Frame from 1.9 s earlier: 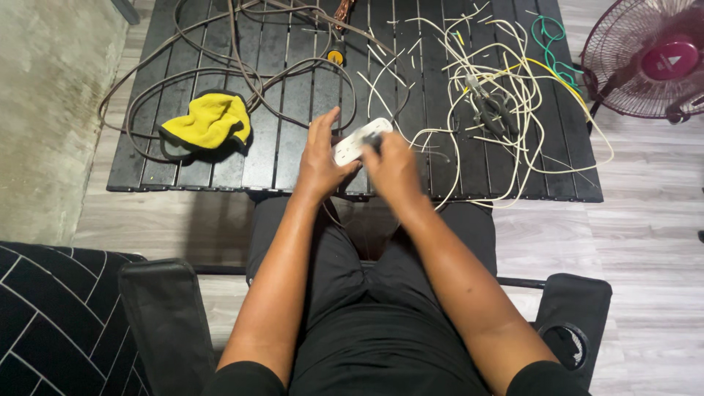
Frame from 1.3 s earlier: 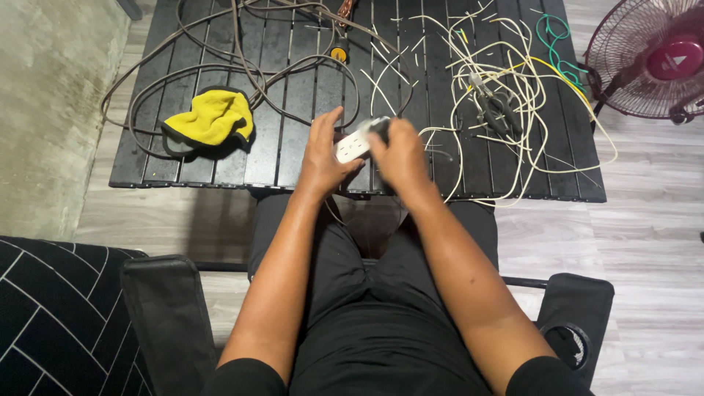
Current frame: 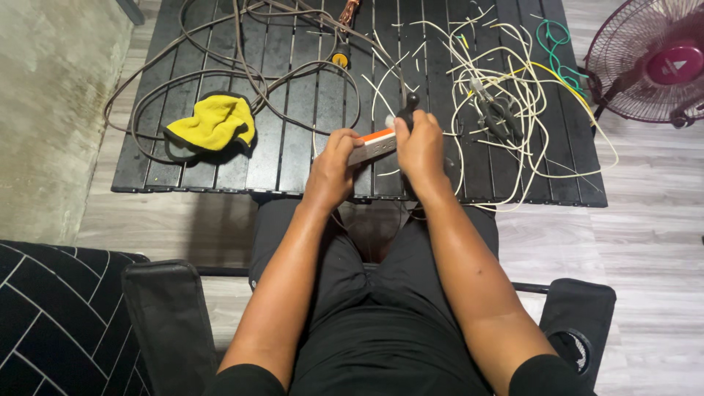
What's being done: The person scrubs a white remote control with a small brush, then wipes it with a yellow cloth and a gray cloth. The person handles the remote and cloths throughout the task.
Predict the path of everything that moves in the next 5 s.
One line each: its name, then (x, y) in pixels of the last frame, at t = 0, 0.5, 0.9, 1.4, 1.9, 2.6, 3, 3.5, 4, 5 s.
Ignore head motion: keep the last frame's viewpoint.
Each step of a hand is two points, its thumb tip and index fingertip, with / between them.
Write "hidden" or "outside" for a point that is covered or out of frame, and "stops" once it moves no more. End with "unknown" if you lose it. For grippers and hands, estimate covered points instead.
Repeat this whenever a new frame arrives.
white and orange power strip: (373, 145) (373, 144) (349, 153) (359, 150) (355, 153) (362, 155) (365, 157) (374, 156) (375, 152) (366, 156)
small black-handled brush: (404, 113) (409, 117) (351, 129) (373, 118) (362, 125) (377, 129) (382, 137) (405, 128) (410, 127) (388, 134)
left hand: (353, 162)/(358, 142) (346, 160)/(356, 140) (344, 156)/(338, 116) (347, 165)/(338, 114) (347, 165)/(337, 110) (348, 166)/(354, 131) (351, 166)/(354, 147) (367, 168)/(360, 150) (368, 164)/(359, 150) (366, 171)/(361, 141)
right hand: (395, 117)/(409, 121) (402, 120)/(415, 127) (347, 143)/(359, 138) (364, 127)/(382, 128) (360, 135)/(376, 135) (373, 138)/(386, 140) (375, 145)/(389, 148) (398, 135)/(408, 140) (402, 132)/(412, 136) (379, 142)/(393, 145)

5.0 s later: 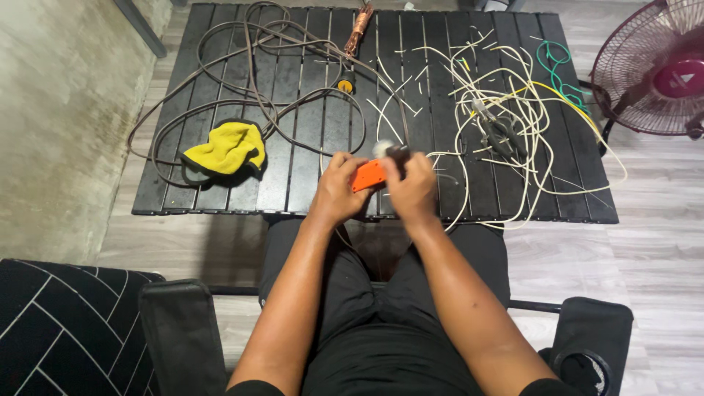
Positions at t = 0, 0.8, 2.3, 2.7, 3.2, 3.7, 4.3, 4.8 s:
white and orange power strip: (372, 174) (376, 167) (375, 165) (366, 169) (362, 162) (371, 159) (370, 161) (362, 164)
small black-handled brush: (393, 152) (403, 145) (403, 144) (392, 149) (392, 141) (407, 138) (394, 147) (373, 156)
left hand: (372, 189)/(366, 160) (376, 187)/(363, 157) (372, 183)/(361, 156) (367, 185)/(345, 139) (364, 178)/(346, 141) (349, 179)/(356, 149) (365, 178)/(357, 163) (364, 176)/(348, 140)
right hand: (384, 160)/(398, 162) (395, 152)/(408, 154) (394, 151)/(405, 150) (383, 156)/(393, 154) (382, 148)/(393, 146) (397, 144)/(409, 148) (387, 157)/(399, 160) (369, 167)/(382, 165)

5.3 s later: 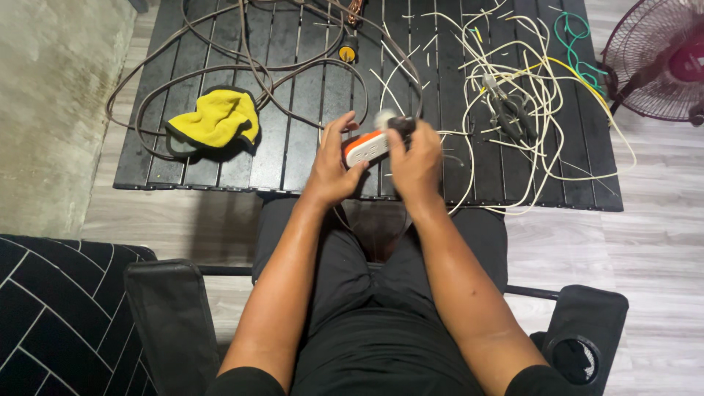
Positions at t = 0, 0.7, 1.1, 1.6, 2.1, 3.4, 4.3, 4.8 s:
small black-handled brush: (396, 123) (400, 116) (370, 134) (346, 136) (329, 116) (357, 125) (359, 123) (351, 117)
left hand: (364, 164)/(352, 113) (357, 162)/(356, 111) (360, 165)/(368, 126) (354, 140)/(343, 131) (333, 123)/(327, 116) (357, 137)/(352, 120) (357, 140)/(355, 120) (350, 128)/(348, 116)
right hand: (390, 131)/(402, 125) (394, 127)/(406, 124) (364, 151)/(372, 136) (368, 159)/(378, 127) (362, 155)/(380, 125) (362, 151)/(379, 135) (368, 150)/(375, 132) (360, 158)/(376, 133)

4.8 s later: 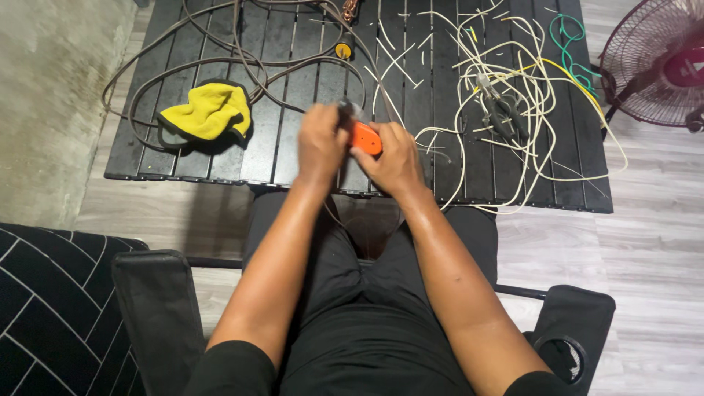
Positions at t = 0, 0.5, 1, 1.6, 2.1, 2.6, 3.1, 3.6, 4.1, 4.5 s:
white and orange power strip: (361, 135) (360, 135) (355, 132) (356, 132) (349, 124) (360, 134) (368, 137) (363, 133) (362, 129) (364, 126)
small black-handled brush: (347, 111) (346, 113) (332, 111) (331, 118) (348, 130) (353, 123) (360, 118) (358, 118) (356, 117) (361, 122)
left hand: (346, 122)/(344, 110) (345, 123)/(344, 111) (335, 118)/(330, 108) (335, 122)/(330, 112) (349, 139)/(349, 125) (351, 135)/(349, 116) (361, 127)/(356, 115) (363, 129)/(355, 117) (357, 133)/(351, 120) (357, 133)/(354, 120)
right hand: (355, 152)/(372, 128) (355, 153)/(371, 127) (354, 153)/(370, 126) (354, 152)/(370, 128) (357, 152)/(370, 124) (358, 153)/(369, 126) (369, 148)/(370, 124) (369, 142)/(370, 132) (362, 149)/(373, 149) (373, 140)/(378, 134)

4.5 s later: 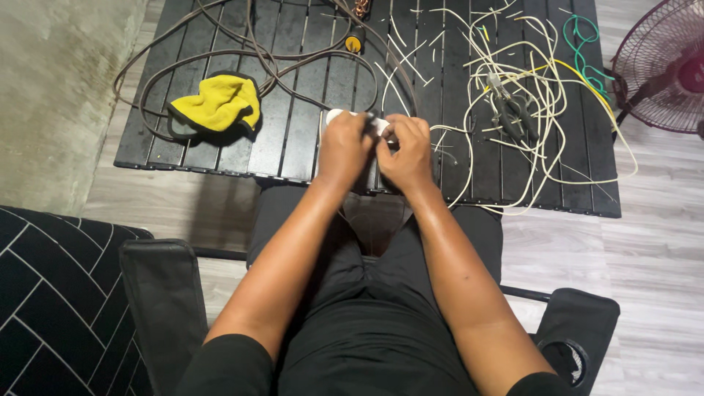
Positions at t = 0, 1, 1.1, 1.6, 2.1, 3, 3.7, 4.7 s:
white and orange power strip: (372, 124) (372, 128) (356, 120) (373, 128) (370, 129) (363, 122) (363, 124) (357, 110)
small black-handled brush: (368, 120) (364, 116) (377, 122) (372, 104) (363, 101) (373, 114) (372, 112) (369, 109)
left hand: (364, 131)/(362, 118) (360, 122)/(358, 114) (373, 135)/(369, 123) (364, 124)/(360, 114) (354, 115)/(355, 105) (358, 123)/(361, 117) (358, 126)/(360, 118) (357, 121)/(359, 112)
right hand: (380, 138)/(386, 133) (372, 143)/(382, 117) (382, 145)/(383, 118) (376, 142)/(379, 128) (366, 144)/(381, 124) (368, 141)/(401, 105) (367, 143)/(397, 107) (374, 131)/(382, 121)

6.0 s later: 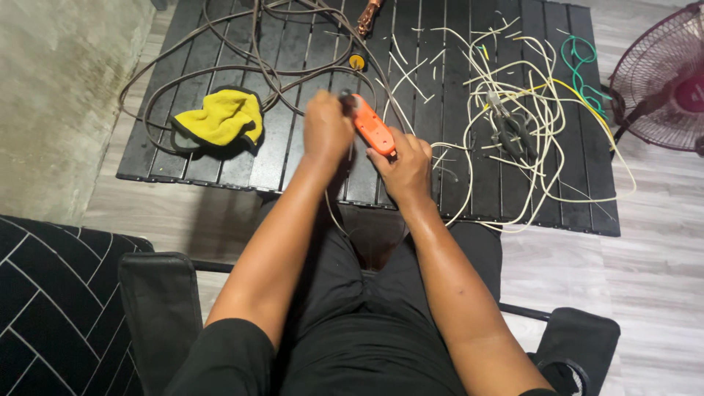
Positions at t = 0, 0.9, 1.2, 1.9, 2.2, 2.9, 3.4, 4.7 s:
white and orange power strip: (372, 125) (365, 125) (362, 129) (377, 140) (365, 137) (382, 147) (381, 144) hidden
small black-handled brush: (347, 102) (307, 81) stops
yellow cloth with gray backing: (219, 119) (225, 114) (264, 103) (314, 116) (306, 112) (325, 120) (328, 121) (340, 138)
left hand: (345, 110)/(344, 103) (239, 123)/(245, 107) (281, 95)/(263, 91) (366, 141)/(366, 115) (344, 127)/(328, 99) (367, 159)/(368, 124) (365, 149)/(368, 122) (390, 168)/(388, 141)
right hand: (369, 153)/(390, 128) (374, 149)/(390, 124) (370, 152)/(387, 126) (370, 157)/(384, 134) (369, 157)/(380, 135) (373, 156)/(382, 132) (375, 154)/(386, 135) (387, 139)/(397, 121)

